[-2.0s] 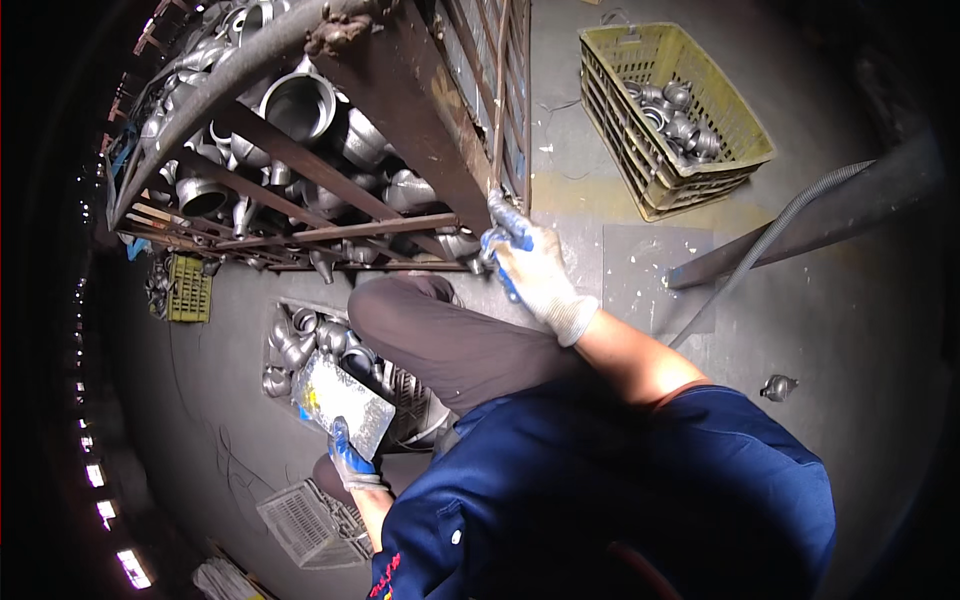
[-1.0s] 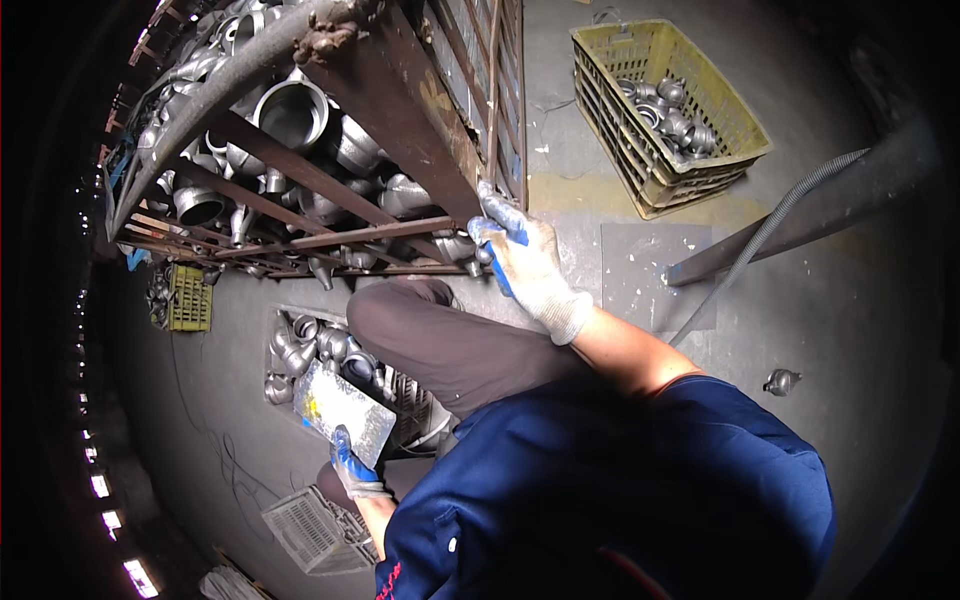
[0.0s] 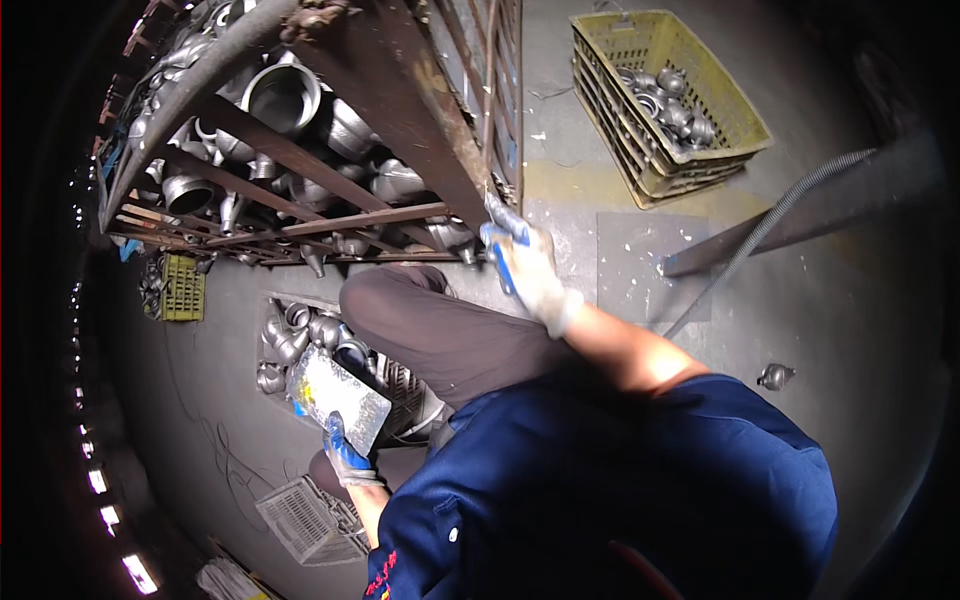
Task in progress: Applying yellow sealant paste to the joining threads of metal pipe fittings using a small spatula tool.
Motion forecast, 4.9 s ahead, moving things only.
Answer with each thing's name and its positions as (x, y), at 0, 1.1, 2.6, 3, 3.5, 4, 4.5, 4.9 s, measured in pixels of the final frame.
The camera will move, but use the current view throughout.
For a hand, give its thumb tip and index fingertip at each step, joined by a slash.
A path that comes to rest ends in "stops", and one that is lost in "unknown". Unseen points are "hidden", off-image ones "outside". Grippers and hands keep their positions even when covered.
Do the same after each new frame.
small metal spatula: (489, 195) (493, 213) (505, 218) (511, 216) (502, 220) (508, 224) (500, 214) (501, 216)
right hand: (487, 228)/(483, 211) (489, 226)/(488, 205) (493, 240)/(495, 217) (506, 236)/(506, 223) (489, 242)/(493, 230) (501, 240)/(502, 231) (487, 233)/(488, 220) (497, 238)/(488, 227)

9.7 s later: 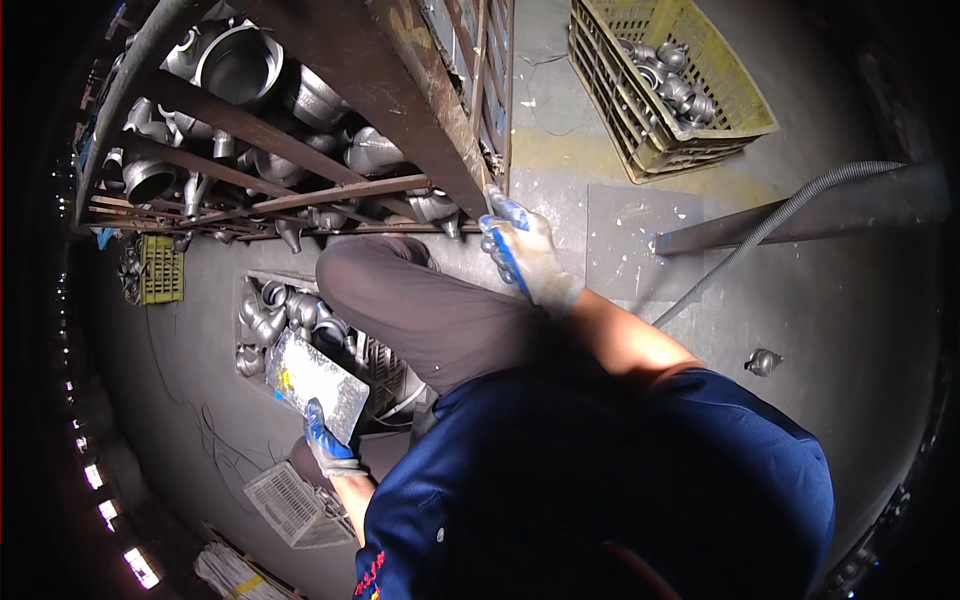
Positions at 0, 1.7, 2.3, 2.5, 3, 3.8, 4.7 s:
metal plate with yellow paste: (318, 382) (312, 345) (344, 306) (345, 302) (347, 289) (275, 343) (263, 395)
small metal spatula: (492, 190) (308, 290) (291, 286) (290, 284) (279, 284) (288, 326) (290, 377)
left hand: (310, 406)/(319, 393) (323, 364)/(313, 344) (350, 320)/(343, 311) (350, 320)/(343, 313) (356, 313)/(351, 305) (294, 356)/(287, 344) (286, 447)/(284, 396)
right hand: (483, 221)/(483, 195) (327, 297)/(326, 300) (301, 292)/(298, 290) (302, 289)/(296, 285) (288, 283)/(283, 278) (304, 317)/(286, 317) (312, 369)/(285, 374)

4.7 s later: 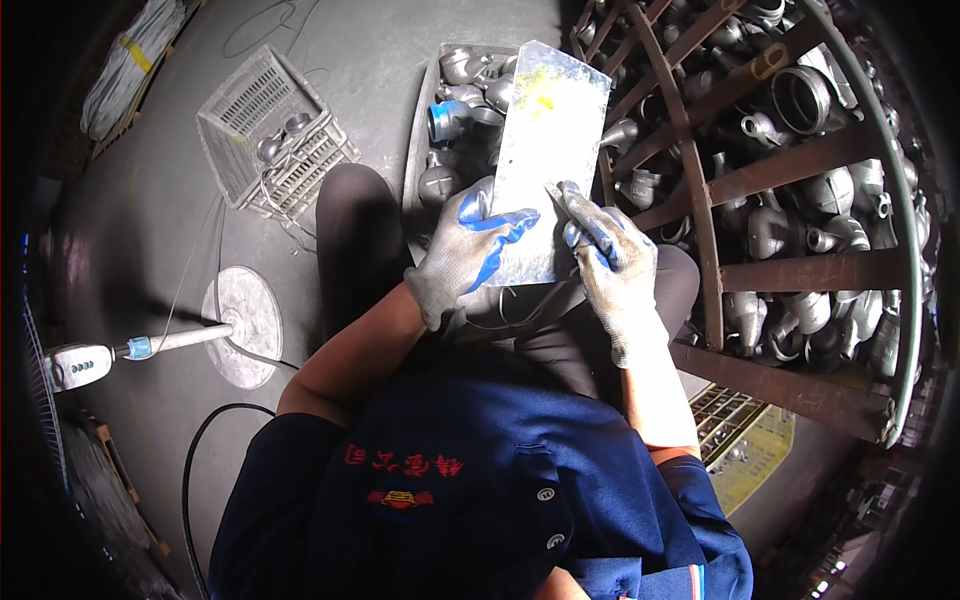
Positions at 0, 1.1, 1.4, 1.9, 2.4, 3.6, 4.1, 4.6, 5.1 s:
metal plate with yellow paste: (547, 165) (539, 186) (539, 183) (539, 182) (545, 184) (544, 178) (537, 176) (535, 184) (531, 191)
small metal spatula: (564, 204) (598, 166) (624, 161) (577, 167) (562, 174) (555, 205) (536, 204) (595, 190) (593, 184)
left hand: (470, 194)/(530, 186) (504, 239)/(517, 210) (508, 253)/(517, 215) (505, 252)/(512, 215) (517, 254)/(521, 217) (511, 254)/(516, 213) (510, 254)/(515, 216) (500, 259)/(506, 213) (488, 266)/(495, 222)
right hand: (578, 238)/(571, 200) (623, 220)/(614, 175) (639, 211)/(636, 174) (607, 214)/(599, 175) (601, 226)/(585, 180) (577, 246)/(574, 205) (554, 247)/(555, 208) (612, 236)/(613, 197) (620, 237)/(619, 201)

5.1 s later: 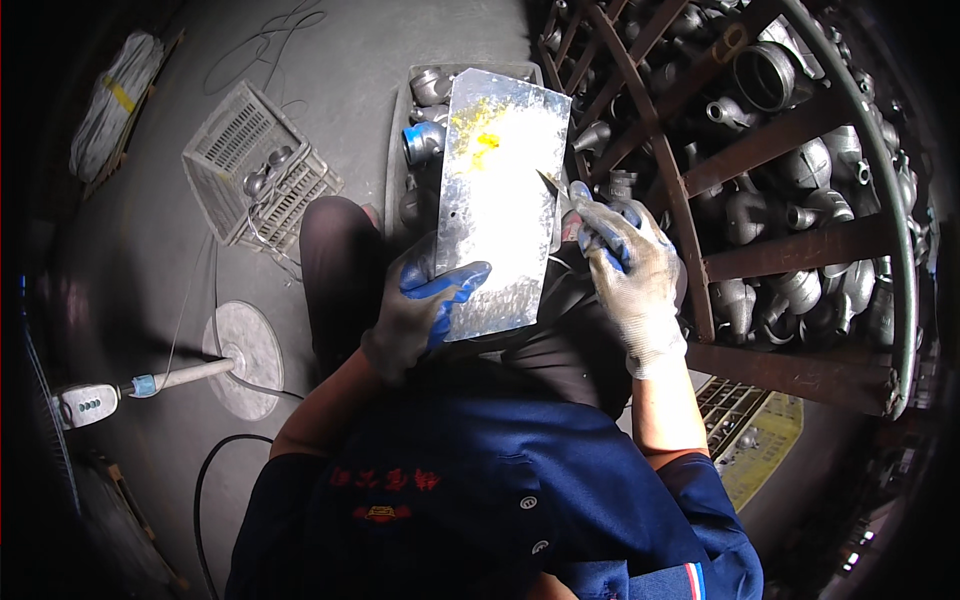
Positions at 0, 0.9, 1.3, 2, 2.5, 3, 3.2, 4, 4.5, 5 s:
metal plate with yellow paste: (502, 204) (510, 209) (514, 212) (512, 216) (512, 220) (510, 220) (513, 220) stops
left hand: (467, 282)/(471, 239) (481, 276)/(485, 239) (481, 277)/(485, 243) (480, 276)/(490, 244) (485, 277)/(491, 245) (480, 276)/(488, 245) (481, 276)/(488, 244) (487, 276)/(491, 245) (486, 279)/(490, 247) (479, 279)/(487, 246)

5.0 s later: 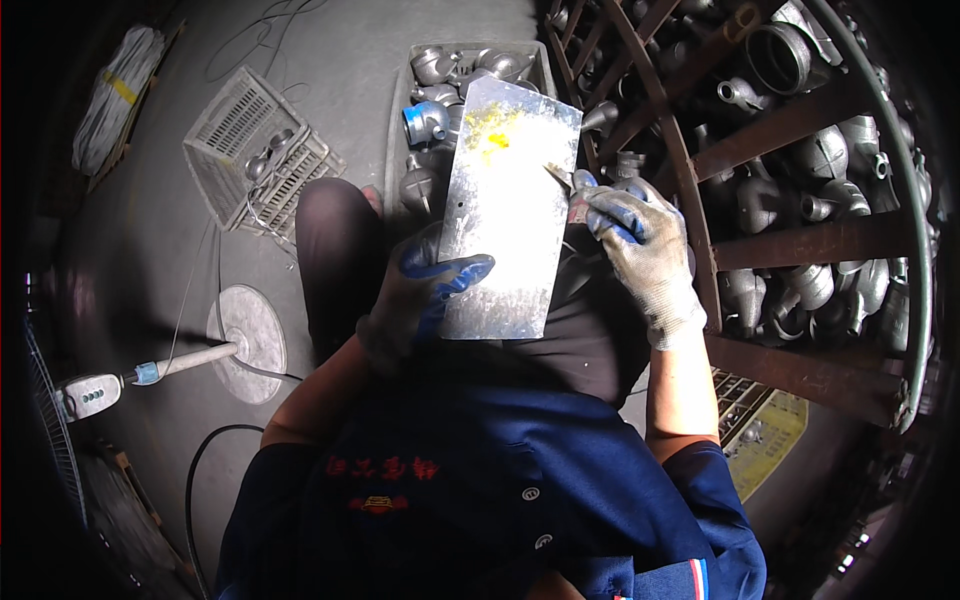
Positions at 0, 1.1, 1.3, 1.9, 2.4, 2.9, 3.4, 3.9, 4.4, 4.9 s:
metal plate with yellow paste: (509, 208) (506, 205) (507, 203) (540, 207) (547, 211) stops
small metal spatula: (566, 180) (571, 186) (584, 175) (601, 118) (606, 114) (601, 110) (592, 114) (586, 112) (539, 90) (551, 105)
metal pipe fitting with blue rim: (426, 124) (426, 124) (426, 124) (426, 124) (426, 124) (426, 124) (423, 126) (448, 101) (441, 205) (413, 229)
left hand: (472, 264)/(482, 229) (469, 252)/(479, 223) (473, 235)/(484, 208) (530, 211)/(537, 200) (496, 180)/(490, 176) (479, 200)/(458, 199) (421, 132)/(417, 126) (430, 123)/(440, 111) (401, 247)/(414, 217) (387, 270)/(394, 227)
right hand: (598, 220)/(592, 197) (604, 215)/(592, 190) (613, 206)/(602, 186) (610, 142)/(592, 127) (615, 136)/(598, 122) (612, 133)/(591, 118) (594, 132)/(581, 127) (571, 132)/(555, 122) (494, 135)/(484, 114) (471, 160)/(461, 121)

